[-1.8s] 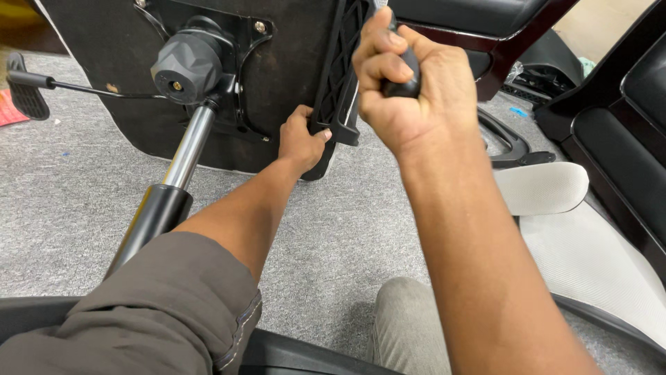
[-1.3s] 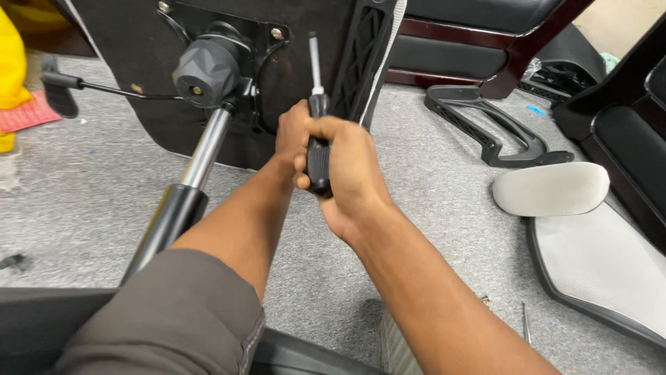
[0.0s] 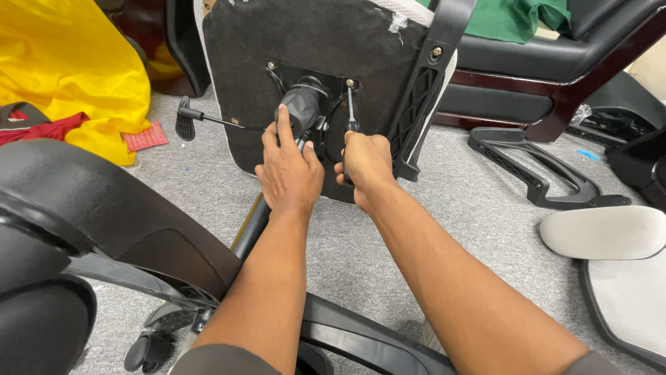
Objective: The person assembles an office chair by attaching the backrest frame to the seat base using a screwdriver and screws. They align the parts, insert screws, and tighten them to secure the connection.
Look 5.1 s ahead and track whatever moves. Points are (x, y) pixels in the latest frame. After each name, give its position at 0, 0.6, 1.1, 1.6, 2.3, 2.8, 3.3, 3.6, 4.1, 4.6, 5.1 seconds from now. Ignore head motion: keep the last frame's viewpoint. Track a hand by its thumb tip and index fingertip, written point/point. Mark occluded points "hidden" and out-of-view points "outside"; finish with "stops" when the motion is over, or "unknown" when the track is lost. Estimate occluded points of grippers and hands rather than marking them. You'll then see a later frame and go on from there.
black-handled screwdriver: (352, 133) (353, 128) (348, 128) (348, 131) (345, 129) (349, 127) (342, 121) (345, 122) (345, 122) (349, 109) (337, 115)
right hand: (349, 135)/(343, 147) (359, 123)/(351, 130) (346, 123)/(348, 127) (351, 132)/(347, 135) (340, 145)/(318, 137) (353, 138)/(335, 125) (343, 134)/(328, 125) (339, 123)/(338, 131) (335, 123)/(334, 132) (353, 96)/(340, 99) (340, 112)/(332, 115)

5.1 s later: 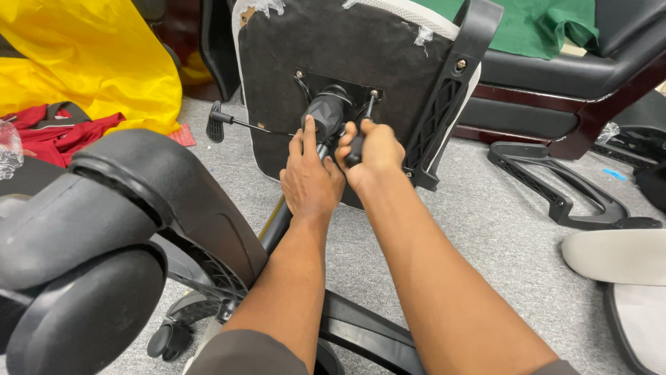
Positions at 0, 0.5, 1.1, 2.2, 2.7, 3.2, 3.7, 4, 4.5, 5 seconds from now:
black-handled screwdriver: (364, 127) (369, 131) (368, 130) (456, 200) (401, 218) (362, 192) (324, 198) (332, 180) (342, 188) (362, 205)
office chair seat with wheeled base: (324, 146) (324, 143) (323, 143) (332, 144) (325, 145) (325, 145) (322, 139) (336, 134) (335, 136) (324, 136)
left hand: (329, 159)/(306, 114) (327, 159)/(305, 114) (326, 161)/(306, 122) (348, 188)/(333, 157) (212, 314)/(229, 310) (251, 181)/(247, 176) (302, 211)/(276, 210) (297, 205)/(273, 200) (295, 192)/(276, 184) (277, 161)/(260, 148)
right hand: (368, 124)/(360, 126) (364, 133)/(359, 146) (377, 128)/(359, 126) (438, 203)/(442, 208) (386, 219)/(385, 224) (353, 188)/(347, 195) (307, 189)/(303, 202) (303, 181)/(309, 191) (306, 178)/(315, 190) (347, 216)/(340, 209)

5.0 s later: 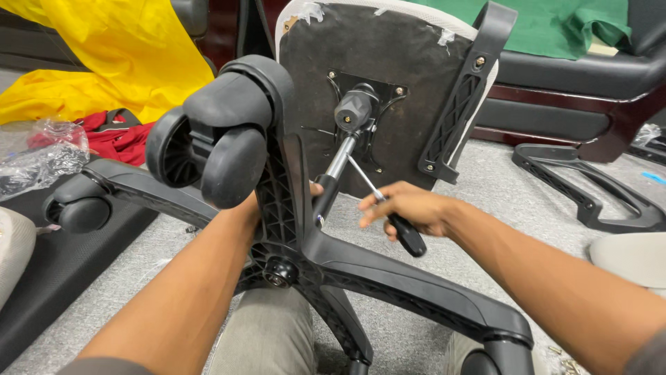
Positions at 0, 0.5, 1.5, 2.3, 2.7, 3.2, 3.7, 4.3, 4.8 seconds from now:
black-handled screwdriver: (385, 206) (376, 260) (466, 194) (519, 173) hidden hidden hidden hidden hidden
office chair seat with wheeled base: (350, 141) (351, 144) (374, 140) (380, 159) (368, 154) (388, 159) (398, 162) (391, 157) (402, 148)
left hand: (307, 165)/(291, 153) (224, 198)/(180, 213) (324, 142)/(319, 152) (345, 228)/(358, 230) (394, 282)/(399, 294) (385, 178)/(379, 193) (419, 179)/(417, 183) (418, 174)/(411, 174) (425, 165)/(421, 163)
right hand: (370, 215)/(364, 210) (347, 307)/(354, 292) (458, 178)/(455, 172) (489, 196)/(495, 184) (501, 212)/(506, 201) (560, 212)/(545, 189) (601, 216)/(570, 212) (570, 177)/(541, 188) (566, 171)/(537, 185)

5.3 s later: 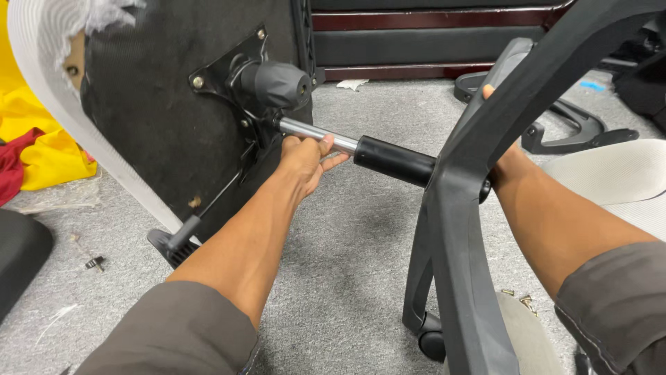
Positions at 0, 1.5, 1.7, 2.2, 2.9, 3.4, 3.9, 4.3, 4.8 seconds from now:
black-handled screwdriver: hidden (581, 353) (567, 364) (574, 328) stops
office chair seat with wheeled base: (288, 126) (312, 138) stops
left hand: (330, 137)/(327, 133) (509, 189)/(492, 197) (594, 236)/(568, 232) (623, 234)/(597, 196) outside/(636, 166) outside (615, 15)/(589, 21) (529, 59)/(512, 76) (490, 97)/(480, 109)
right hand: (485, 88)/(466, 109) (565, 350)/(580, 338) (554, 368)/(572, 352) (585, 329)/(592, 321) (622, 162)/(621, 156) (637, 114)/(605, 117) (608, 121)/(604, 119) (564, 143)/(563, 142) (530, 148)/(537, 142)

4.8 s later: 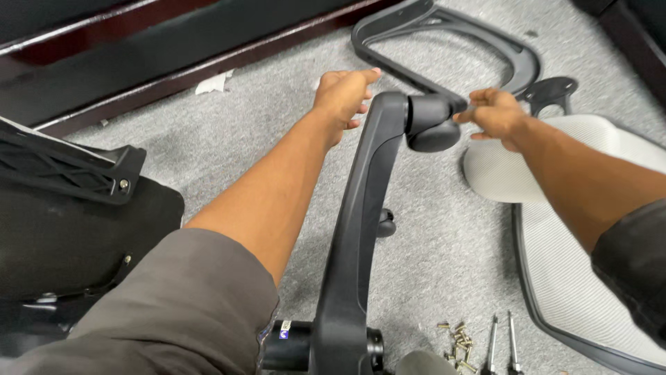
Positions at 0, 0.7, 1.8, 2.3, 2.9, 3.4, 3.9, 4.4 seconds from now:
black plastic armrest frame: (450, 54) (443, 65) (420, 121) outside hidden outside hidden hidden
left hand: (377, 68)/(371, 83) (371, 116)/(366, 123) (327, 151)/(324, 156) (298, 190)/(301, 176) outside outside unknown
right hand: (460, 115)/(473, 93) (448, 135)/(451, 113) (430, 166)/(420, 155) outside unknown

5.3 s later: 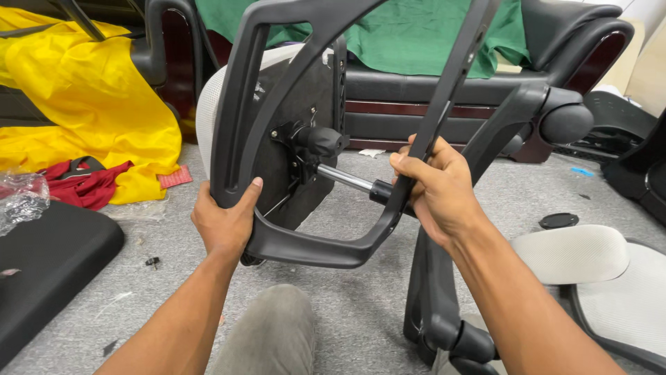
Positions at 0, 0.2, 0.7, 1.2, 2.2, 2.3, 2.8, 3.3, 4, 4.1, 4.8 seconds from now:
black plastic armrest frame: (338, 125) (310, 120) (241, 107) (229, 96) (220, 143) (219, 148) (208, 142) (211, 141) (219, 151) stops
left hand: (259, 180)/(231, 188) (239, 181)/(203, 187) (226, 194)/(201, 213) (226, 183)/(210, 192) (263, 152)/(208, 123) (263, 151)/(210, 118) (266, 135)/(216, 83) (255, 110)/(220, 81) (253, 128)/(202, 81) (254, 131)/(205, 83) (253, 140)/(204, 85)
right hand: (396, 156)/(408, 142) (363, 153)/(375, 145) (271, 131)/(280, 121) (250, 132)/(260, 112) (241, 181)/(266, 164) (238, 189)/(264, 163) (244, 182)/(267, 162) (248, 174)/(274, 159) (250, 185)/(275, 167) (248, 183)/(275, 166) (251, 194)/(273, 173)

